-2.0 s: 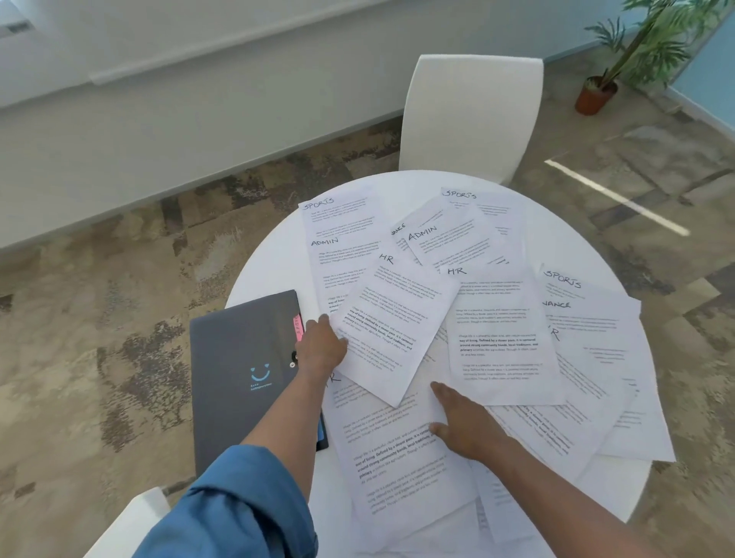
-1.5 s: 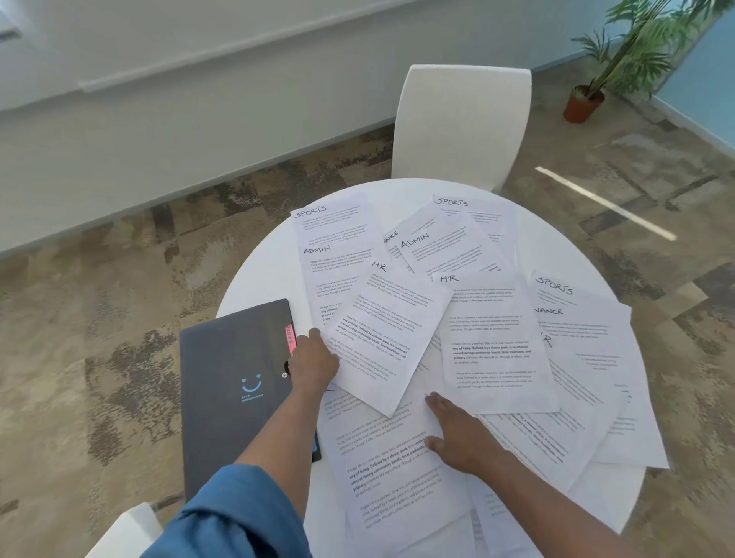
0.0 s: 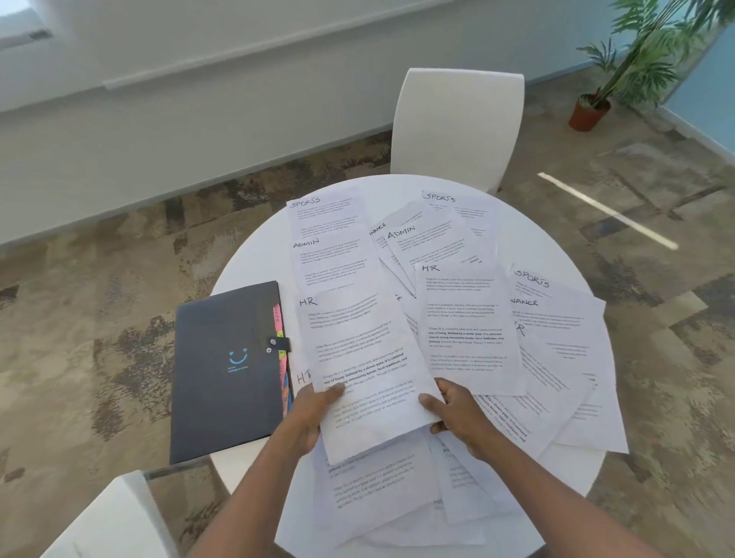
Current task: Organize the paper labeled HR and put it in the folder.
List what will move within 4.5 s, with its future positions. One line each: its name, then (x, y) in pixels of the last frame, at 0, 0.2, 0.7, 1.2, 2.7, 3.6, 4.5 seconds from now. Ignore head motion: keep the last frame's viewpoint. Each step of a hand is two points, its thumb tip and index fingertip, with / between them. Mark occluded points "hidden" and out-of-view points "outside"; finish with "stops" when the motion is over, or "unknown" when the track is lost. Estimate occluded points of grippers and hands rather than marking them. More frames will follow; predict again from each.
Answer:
paper labeled HR: (365, 368) (368, 366) (346, 374) (344, 378) hidden hidden hidden
paper labeled HR: (469, 326) (469, 326) (465, 327) (459, 324) (378, 368) (369, 365) (361, 361)
paper labeled HR: (533, 398) (533, 398) (533, 398) (533, 398) (533, 398) (515, 409) (522, 370)
left hand: (345, 388)/(342, 381) (346, 386)/(340, 380) (331, 401)/(326, 391) (327, 401)/(321, 391) (356, 386)/(351, 376) (352, 384)/(345, 375) (340, 384)/(340, 373)
right hand: (422, 394)/(417, 388) (463, 372)/(467, 368) (479, 374)/(519, 354) (493, 358)/(497, 352) (440, 393)/(443, 387) (529, 420)/(578, 399) (566, 353)/(563, 343)

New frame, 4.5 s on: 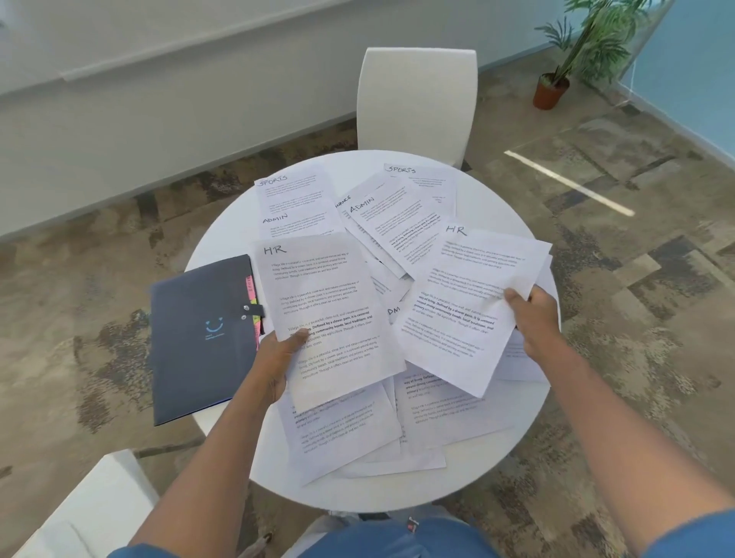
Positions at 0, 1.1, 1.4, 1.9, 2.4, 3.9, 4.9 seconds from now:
paper labeled HR: (330, 318) (287, 338) hidden hidden hidden hidden hidden
paper labeled HR: (469, 308) (336, 377) (290, 397) (249, 400) (209, 382) (143, 395) (158, 403)
paper labeled HR: (341, 427) (341, 427) (341, 427) (341, 427) (341, 427) (345, 383) (340, 382)
left hand: (308, 334)/(308, 327) (297, 364)/(303, 348) (293, 376)/(301, 356) (265, 381)/(276, 370) (229, 372)/(236, 361) (161, 402)/(167, 397) (177, 399)/(184, 394)
right hand: (508, 292)/(506, 285) (411, 324)/(408, 321) (383, 327)/(384, 321) (332, 387)/(339, 371) (328, 388)/(336, 379) (351, 409)/(383, 382) (381, 390)/(376, 389)

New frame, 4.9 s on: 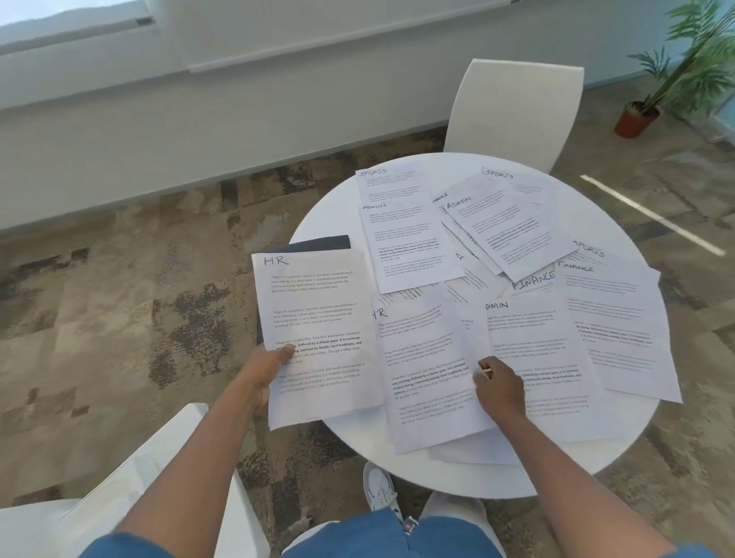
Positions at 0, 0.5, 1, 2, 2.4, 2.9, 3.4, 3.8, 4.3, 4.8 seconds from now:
paper labeled HR: (320, 336) (343, 332) (373, 318) hidden hidden hidden hidden hidden hidden hidden
paper labeled HR: (430, 366) (518, 294) (551, 309) (658, 313) outside (662, 330) (634, 314) (618, 315) (630, 300) (599, 272)
left hand: (295, 350)/(298, 348) (325, 344)/(327, 341) (387, 318)/(395, 319) (424, 320)/(423, 309) (457, 321)/(457, 317) (449, 342)/(451, 338) (447, 346)/(441, 346) (442, 346)/(437, 345) (430, 327)/(433, 333) (412, 326)/(421, 333)
right hand: (481, 376)/(476, 375) (528, 327)/(527, 321) (501, 325)/(499, 319) (496, 325)/(499, 300) (527, 317)/(530, 312) (530, 339)/(531, 335) (522, 340)/(528, 350) (523, 341)/(521, 346) (521, 328)/(522, 335) (493, 314)/(492, 305)

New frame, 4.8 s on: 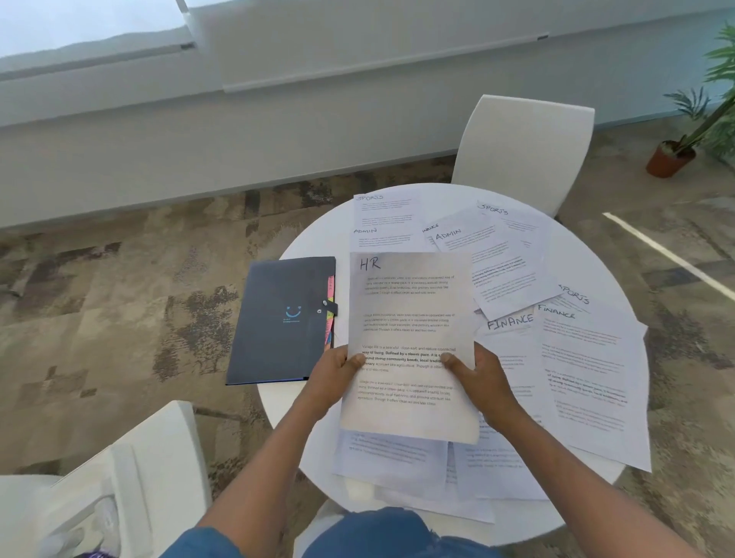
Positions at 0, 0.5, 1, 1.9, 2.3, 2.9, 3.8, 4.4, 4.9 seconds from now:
paper labeled HR: (411, 343) (400, 333) (397, 331) (386, 323) (384, 324) (390, 323) (391, 329) (391, 334) (394, 336)
dark smiley-face folder: (283, 319) (283, 319) (287, 317) (276, 313) (270, 307) (274, 313) (277, 312) (278, 320) (280, 323)
left hand: (364, 355)/(372, 363) (307, 343)/(305, 339) (326, 348)/(300, 336) (289, 337)/(293, 323) (295, 338)/(275, 311) (288, 341)/(290, 325) (286, 351)/(303, 332) (293, 356)/(316, 342) (297, 361)/(299, 353)
right hand: (442, 353)/(444, 344) (425, 341)/(426, 334) (424, 338)/(425, 334) (411, 334)/(413, 329) (411, 335)/(412, 329) (417, 333)/(419, 327) (418, 338)/(418, 334) (419, 343)/(420, 339) (421, 345)/(422, 341)

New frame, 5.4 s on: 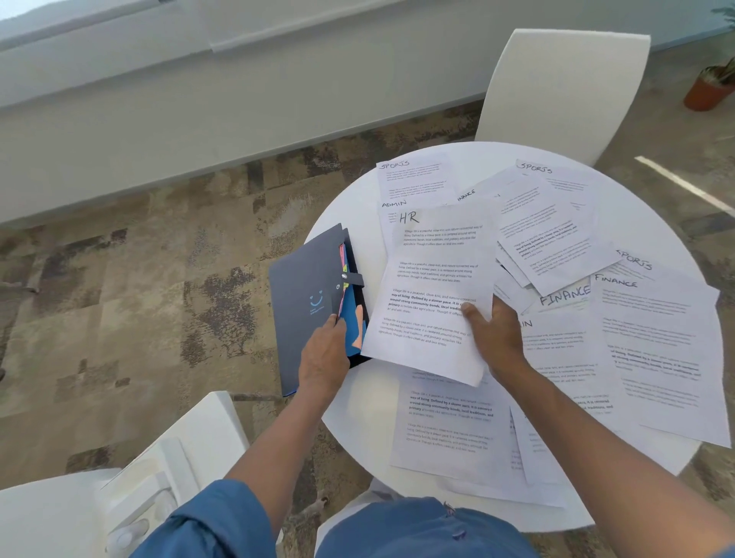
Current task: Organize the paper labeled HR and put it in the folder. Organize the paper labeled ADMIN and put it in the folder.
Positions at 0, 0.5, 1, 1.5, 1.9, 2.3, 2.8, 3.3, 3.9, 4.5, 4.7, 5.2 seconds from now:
paper labeled HR: (434, 289) (429, 274) (420, 269) (403, 288) (391, 282) (380, 319) (370, 324) hidden hidden hidden hidden hidden
dark smiley-face folder: (314, 309) (327, 305) (328, 305) (328, 300) (338, 289) (345, 284) (344, 280) (345, 287) stops
paper labeled ADMIN: (452, 420) (452, 420) (452, 420) (452, 420) (452, 420) (452, 420) (452, 420) (452, 420) (452, 420) (452, 420) (452, 420) (462, 404)
left hand: (331, 355)/(340, 330) (339, 349)/(351, 316) (341, 349)/(353, 314) (343, 349)/(355, 313) (350, 343)/(359, 307) (352, 343)/(364, 306) (351, 334)/(360, 301) (364, 336)/(372, 303) (375, 351)/(384, 331) (395, 397)/(394, 372) (398, 403)/(386, 377) (416, 409)/(399, 391)
right hand: (468, 303)/(469, 292) (463, 286)/(464, 280) (452, 283)/(455, 274) (430, 296)/(430, 291) (400, 288)/(402, 286) (371, 286)/(375, 292) (367, 284)/(364, 289) (392, 298)/(391, 289) (432, 318)/(429, 309) (512, 378)/(506, 370) (516, 394)/(511, 383) (502, 412)/(503, 393)

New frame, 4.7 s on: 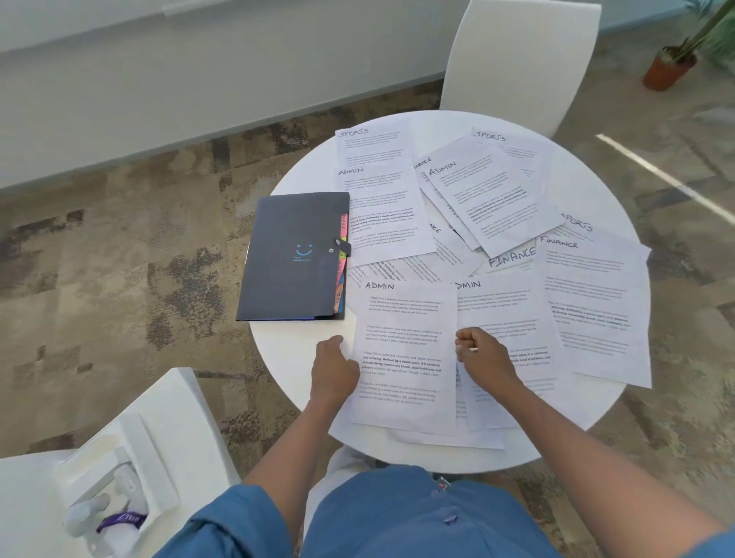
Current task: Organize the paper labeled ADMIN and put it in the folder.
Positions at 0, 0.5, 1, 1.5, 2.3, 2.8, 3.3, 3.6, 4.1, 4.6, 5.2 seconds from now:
paper labeled ADMIN: (404, 354) (404, 357) (389, 341) (375, 333) (376, 330) (379, 319) (372, 325) (369, 324) (359, 307) hidden hidden
paper labeled ADMIN: (510, 346) (510, 346) (510, 346) (499, 346) (494, 324) (497, 274) (520, 247) (509, 246) (440, 302) (420, 310) (419, 303)
left hand: (348, 362)/(339, 339) (366, 367)/(352, 352) (354, 355)/(362, 348) (338, 349)/(344, 342) (336, 346)/(343, 338) (341, 338)/(346, 333) (333, 344)/(340, 339) (333, 342)/(339, 336) (355, 323)/(362, 319) (388, 330)/(382, 318) (391, 335)/(389, 324)
right hand: (459, 348)/(456, 338) (446, 365)/(450, 349) (492, 352)/(494, 338) (507, 370)/(553, 345) (535, 333)/(537, 338) (530, 292)/(533, 286) (544, 281)/(551, 273) (536, 281)/(542, 272) (479, 311)/(478, 304) (458, 318)/(457, 311) (449, 330)/(446, 319)

